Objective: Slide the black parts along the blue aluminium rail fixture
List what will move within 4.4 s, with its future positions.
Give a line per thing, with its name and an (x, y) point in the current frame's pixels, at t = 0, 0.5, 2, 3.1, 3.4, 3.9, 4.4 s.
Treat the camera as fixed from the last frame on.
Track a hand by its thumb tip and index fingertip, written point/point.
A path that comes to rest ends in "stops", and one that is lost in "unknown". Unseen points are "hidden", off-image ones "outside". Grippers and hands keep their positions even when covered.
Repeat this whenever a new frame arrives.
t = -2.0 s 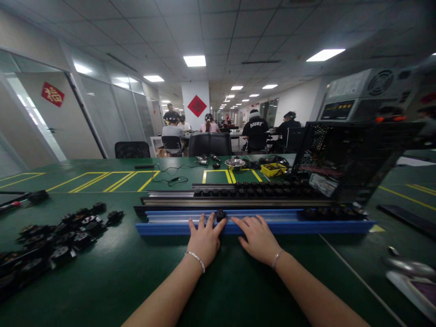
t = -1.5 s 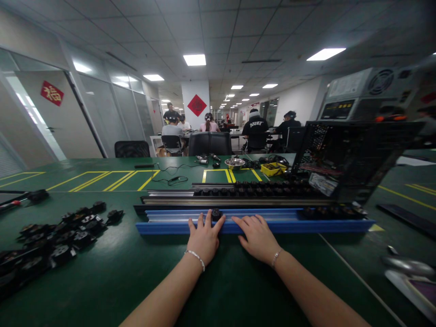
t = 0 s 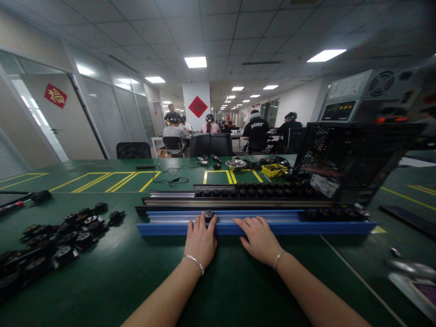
black plastic part with metal face: (208, 215) (207, 215) (197, 216) (193, 215) (190, 215) (187, 216) (182, 215)
left hand: (213, 236)/(216, 215) (212, 235)/(214, 215) (204, 235)/(203, 216) (200, 238)/(200, 215) (199, 236)/(198, 215) (196, 235)/(194, 214) (192, 234)/(190, 215)
right hand: (243, 237)/(234, 221) (243, 236)/(234, 220) (243, 237)/(234, 221) (243, 237)/(234, 221) (244, 235)/(235, 220) (246, 226)/(244, 220) (245, 227)/(243, 221)

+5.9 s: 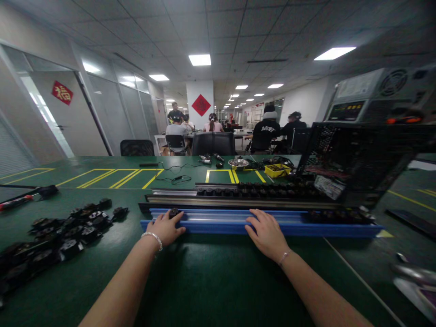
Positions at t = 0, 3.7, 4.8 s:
black plastic part with metal face: (174, 213) (153, 212) (146, 215)
left hand: (185, 228)/(181, 212) (163, 216)/(161, 212) (145, 213)/(144, 214)

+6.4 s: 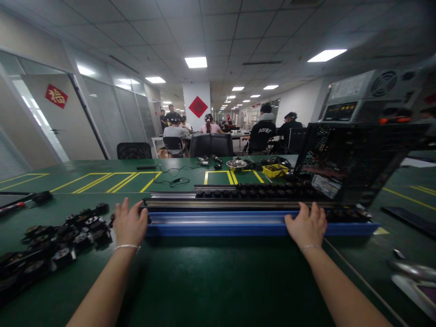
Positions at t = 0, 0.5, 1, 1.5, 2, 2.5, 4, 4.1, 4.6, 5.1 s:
black plastic part: hidden hidden hidden (302, 213) (297, 213) (293, 214) (286, 215) (285, 215) (281, 215) (278, 216)
left hand: (146, 208)/(142, 203) (190, 224)/(191, 214) stops
right hand: (290, 214)/(300, 203) (290, 215)/(298, 206) (291, 215)/(297, 205) (292, 214)/(300, 206) (293, 215)/(295, 206) (290, 215)/(291, 208) (282, 216)/(284, 210) (281, 216)/(282, 210) (277, 216)/(279, 210) (273, 215)/(275, 210)

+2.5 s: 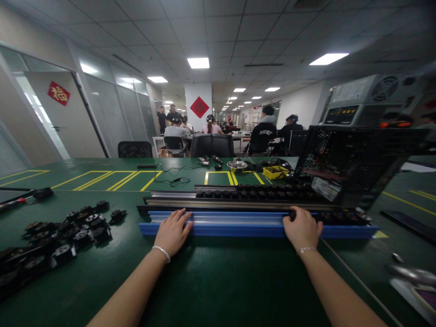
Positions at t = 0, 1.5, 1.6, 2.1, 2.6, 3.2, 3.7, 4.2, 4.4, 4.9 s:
black plastic part: (293, 215) (286, 216) (285, 216) (282, 217) (278, 217) (273, 218) (271, 218) (270, 218) stops
right hand: (290, 217)/(291, 209) (282, 217)/(284, 212) (281, 217)/(282, 212) (277, 217)/(279, 212) (273, 217)/(276, 212) (267, 216)/(270, 211) (266, 217)/(268, 211) (264, 217)/(267, 212) stops

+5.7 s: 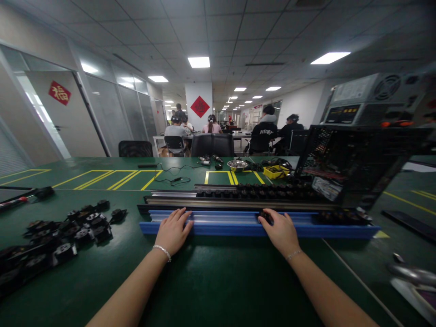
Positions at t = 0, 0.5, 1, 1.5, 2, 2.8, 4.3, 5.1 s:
black plastic part: (266, 217) (264, 217) (260, 217) (258, 217) (255, 217) (249, 217) (241, 217) (237, 217)
right hand: (261, 217)/(263, 212) (261, 217)/(262, 211) (259, 218)/(258, 212) (258, 219)/(257, 212) (258, 221)/(255, 215) (255, 224)/(249, 215) (251, 229)/(243, 215) (247, 233)/(239, 215)

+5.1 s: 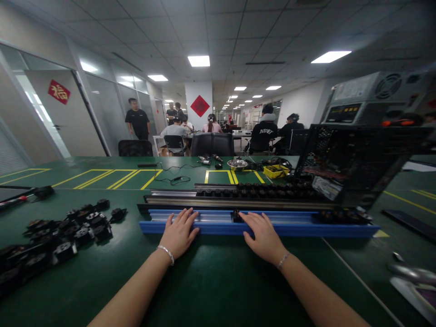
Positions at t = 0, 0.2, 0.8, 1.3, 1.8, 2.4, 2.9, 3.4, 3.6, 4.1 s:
black plastic part: (237, 216) (236, 216) (232, 216) (228, 216) (225, 215) (222, 216) (221, 215) (218, 215) (217, 216) (211, 216)
left hand: (197, 228)/(199, 214) (200, 230)/(201, 215) (205, 235)/(209, 217) (210, 239)/(218, 222) (214, 241)/(223, 222) (218, 244)/(225, 220) (221, 242)/(227, 219) (224, 242)/(226, 216) (223, 238)/(225, 216) (216, 235)/(217, 217)
right hand: (247, 232)/(239, 214) (246, 233)/(239, 215) (244, 236)/(238, 219) (241, 237)/(233, 220) (241, 237)/(230, 220) (242, 234)/(228, 220) (239, 235)/(229, 218) (239, 235)/(226, 220) (239, 234)/(228, 220) (240, 233)/(231, 220)

